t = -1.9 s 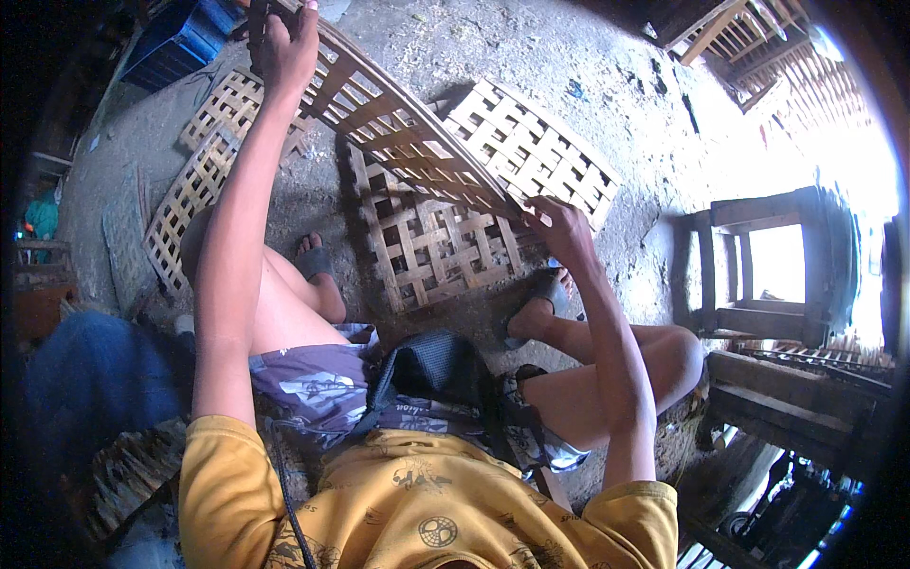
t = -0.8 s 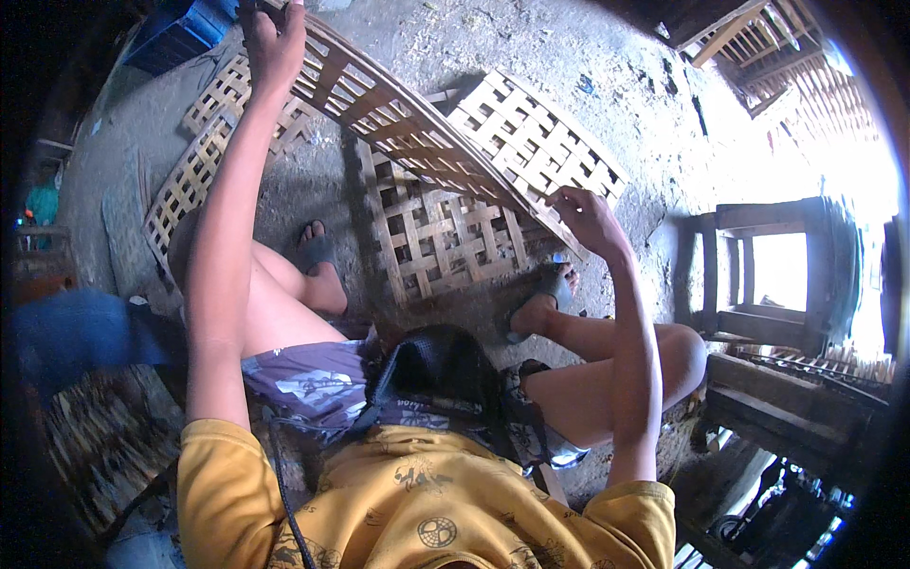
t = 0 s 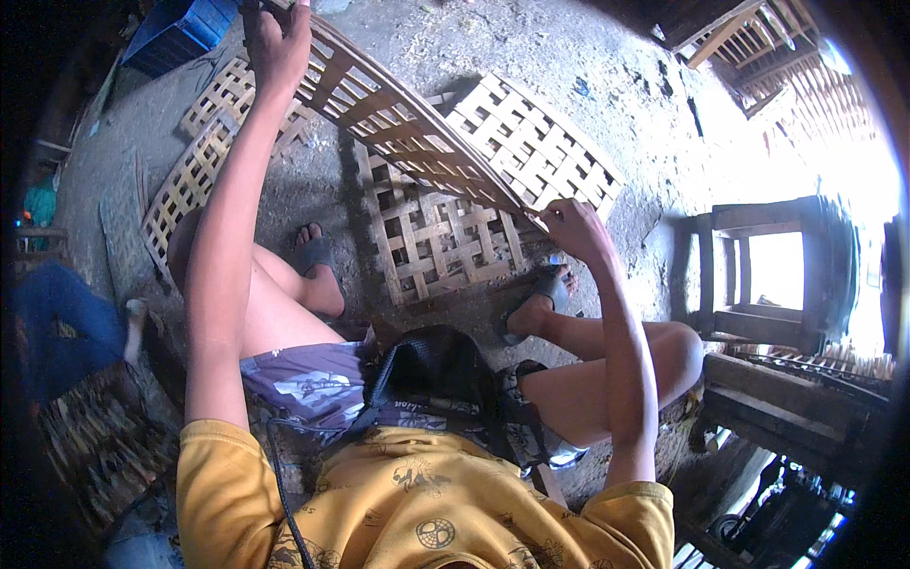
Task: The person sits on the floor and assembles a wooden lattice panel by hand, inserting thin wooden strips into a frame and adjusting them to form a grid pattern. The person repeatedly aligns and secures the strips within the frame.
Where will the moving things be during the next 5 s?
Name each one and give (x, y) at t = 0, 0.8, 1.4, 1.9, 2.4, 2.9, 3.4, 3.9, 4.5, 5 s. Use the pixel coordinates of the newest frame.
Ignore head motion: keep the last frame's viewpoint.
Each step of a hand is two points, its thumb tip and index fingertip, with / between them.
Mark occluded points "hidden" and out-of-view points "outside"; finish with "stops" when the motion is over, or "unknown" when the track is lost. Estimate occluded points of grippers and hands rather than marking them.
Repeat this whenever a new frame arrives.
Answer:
woven wooden lattice panel: (390, 121) (376, 109) (375, 108) (374, 108) (389, 107) (378, 108) (381, 109) (377, 108) (383, 110) (372, 108)
left hand: (300, 5)/(272, 14) (306, 3)/(267, 11) outside/(274, 7) (309, 0)/(282, 7) (308, 2)/(279, 12) (303, 5)/(273, 14) (297, 3)/outside (302, 1)/(272, 4) outside outside/(262, 2)
right hand: (543, 215)/(543, 217) (550, 198)/(551, 196) (594, 178)/(593, 165) (589, 171)/(580, 156) (592, 157)/(586, 146) (559, 198)/(557, 194) (552, 205)/(551, 205) (545, 204)/(545, 201) (547, 206)/(546, 204) (560, 216)/(557, 216)

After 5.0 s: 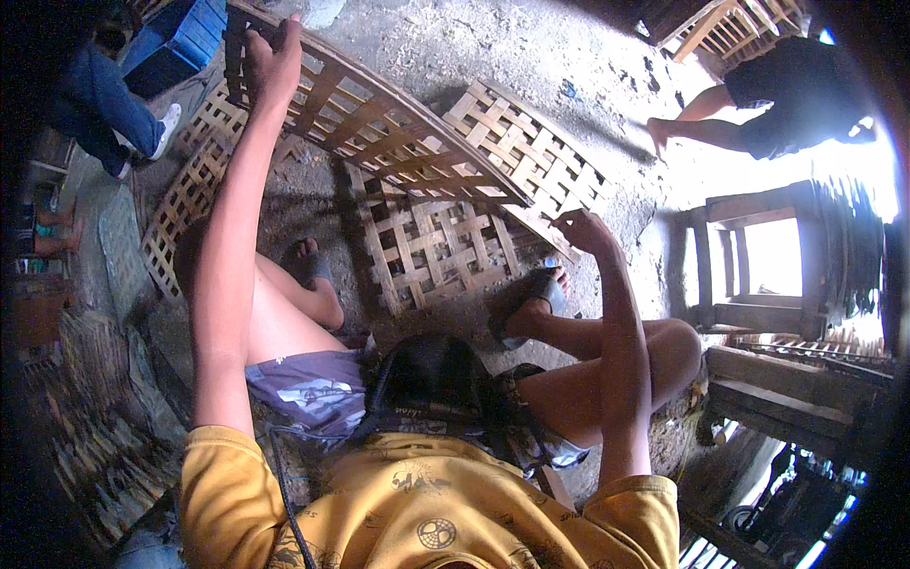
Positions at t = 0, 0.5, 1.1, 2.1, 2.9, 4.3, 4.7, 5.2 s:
woven wooden lattice panel: (370, 122) (379, 124) (378, 128) (390, 126) (391, 124) (399, 128) (388, 130) (379, 132)
left hand: (299, 19)/(258, 22) (301, 22)/(250, 27) (301, 17)/(253, 14) (297, 22)/(245, 5) (332, 19)/(300, 23) (357, 25)/(328, 32) (334, 28)/(301, 29) (298, 35)/(267, 31)
right hand: (559, 222)/(557, 222) (548, 212)/(543, 212) (557, 230)/(552, 230) (546, 218)/(542, 217) (551, 212)/(553, 212) (540, 222)/(547, 223) (550, 218)/(550, 220) (559, 209)/(560, 208)

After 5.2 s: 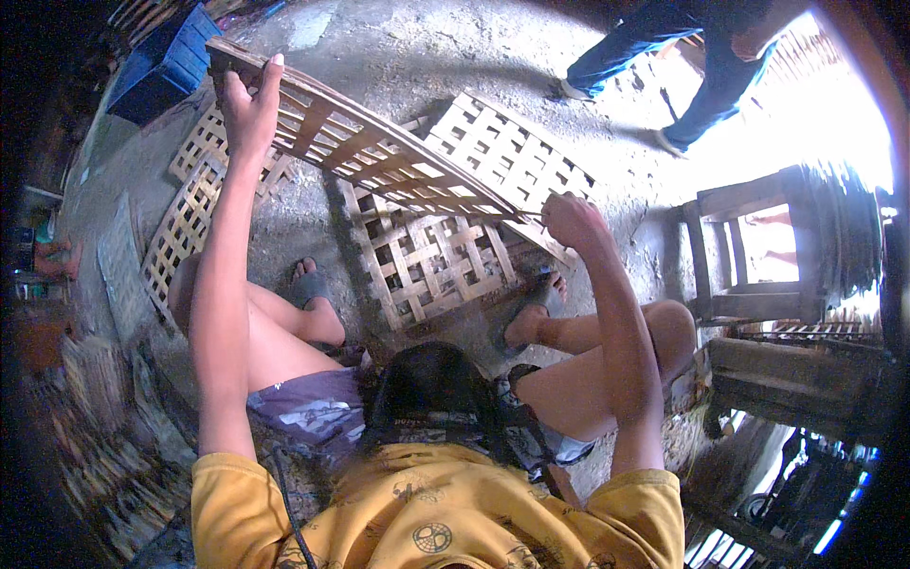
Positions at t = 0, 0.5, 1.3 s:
left hand: (279, 59)/(249, 56) (266, 64)/(252, 77) (263, 70)/(248, 80)
right hand: (547, 213)/(548, 212) (562, 218)/(567, 220) (551, 211)/(565, 218)

